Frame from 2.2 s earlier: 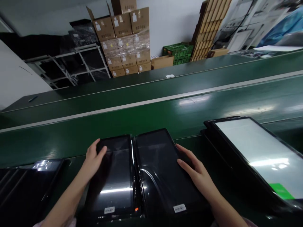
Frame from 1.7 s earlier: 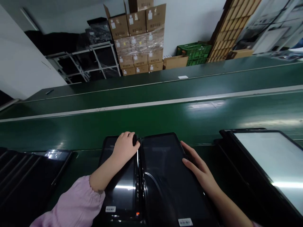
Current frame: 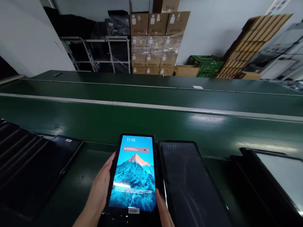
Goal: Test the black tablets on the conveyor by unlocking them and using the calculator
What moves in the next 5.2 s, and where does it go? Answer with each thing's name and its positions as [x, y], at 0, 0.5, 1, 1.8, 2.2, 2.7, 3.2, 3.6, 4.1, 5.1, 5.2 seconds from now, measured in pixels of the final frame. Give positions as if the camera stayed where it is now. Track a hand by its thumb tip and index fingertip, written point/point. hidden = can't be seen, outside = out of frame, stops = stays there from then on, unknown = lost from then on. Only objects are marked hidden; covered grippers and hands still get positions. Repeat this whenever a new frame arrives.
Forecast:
black tablet with barcode sticker: [134, 173] [138, 175] [140, 171] stops
left hand: [111, 159]/[116, 152] [122, 166]/[117, 151] [129, 159]/[116, 146] [126, 170]/[116, 147] [137, 195]/[126, 156] [128, 170]/[115, 149] [121, 195]/[116, 158] [118, 192]/[114, 157] [119, 192]/[115, 158] [116, 151]/[118, 148] [115, 151]/[118, 147]

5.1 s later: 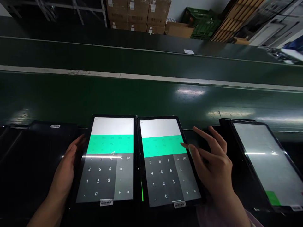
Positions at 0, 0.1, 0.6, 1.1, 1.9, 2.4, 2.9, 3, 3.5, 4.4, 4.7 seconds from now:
left hand: [76, 142]/[84, 135] [76, 141]/[84, 135] [76, 141]/[85, 135] [76, 143]/[86, 136] [77, 141]/[86, 136] [77, 147]/[88, 140] [82, 152]/[90, 143] [84, 153]/[90, 143] [90, 155]/[90, 139] [88, 152]/[90, 140] [86, 150]/[90, 139]
right hand: [190, 146]/[181, 145] [187, 148]/[177, 146] [189, 156]/[177, 158] [161, 170]/[152, 165] [186, 151]/[178, 146] [144, 164]/[137, 156] [127, 157]/[123, 147] [128, 157]/[124, 148] [112, 168]/[106, 160] [129, 157]/[125, 148] [132, 155]/[127, 145]

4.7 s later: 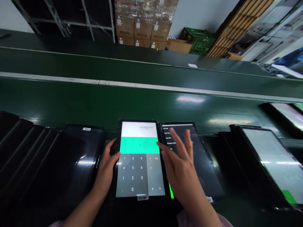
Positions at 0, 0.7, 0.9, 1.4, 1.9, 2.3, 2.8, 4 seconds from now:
left hand: [119, 148]/[116, 140] [123, 131]/[119, 125] [125, 132]/[119, 125] [120, 128]/[118, 124] [119, 133]/[118, 123] [128, 136]/[119, 123] [124, 128]/[120, 121] [123, 135]/[118, 123]
right hand: [165, 152]/[156, 144] [196, 140]/[184, 134] [195, 143]/[184, 138] [187, 146]/[172, 145] [190, 146]/[181, 150] [199, 144]/[187, 140] [193, 137]/[181, 137] [194, 141]/[182, 139]

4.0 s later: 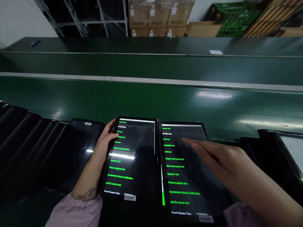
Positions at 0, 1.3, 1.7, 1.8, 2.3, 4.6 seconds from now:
black tablet with barcode sticker: [73, 154] [77, 161] [79, 160] [79, 160] [75, 162] hidden
left hand: [118, 133]/[116, 120] [61, 160]/[56, 155] [61, 163]/[56, 156] [59, 165]/[58, 157] [55, 173]/[60, 160] unknown

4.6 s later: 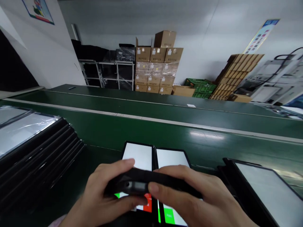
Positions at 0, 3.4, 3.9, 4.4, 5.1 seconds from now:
black tablet with barcode sticker: [154, 183] [136, 173] stops
left hand: [145, 193]/[133, 158] [122, 158]/[125, 157] stops
right hand: [168, 201]/[146, 188] [123, 196]/[120, 201] [137, 188]/[132, 188] [151, 167]/[153, 176] [150, 168]/[148, 169]

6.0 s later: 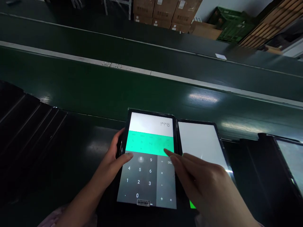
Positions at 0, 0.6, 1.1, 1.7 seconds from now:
right hand: [172, 161]/[169, 169] [171, 155]/[166, 156] [171, 155]/[161, 145] [170, 154]/[160, 142]

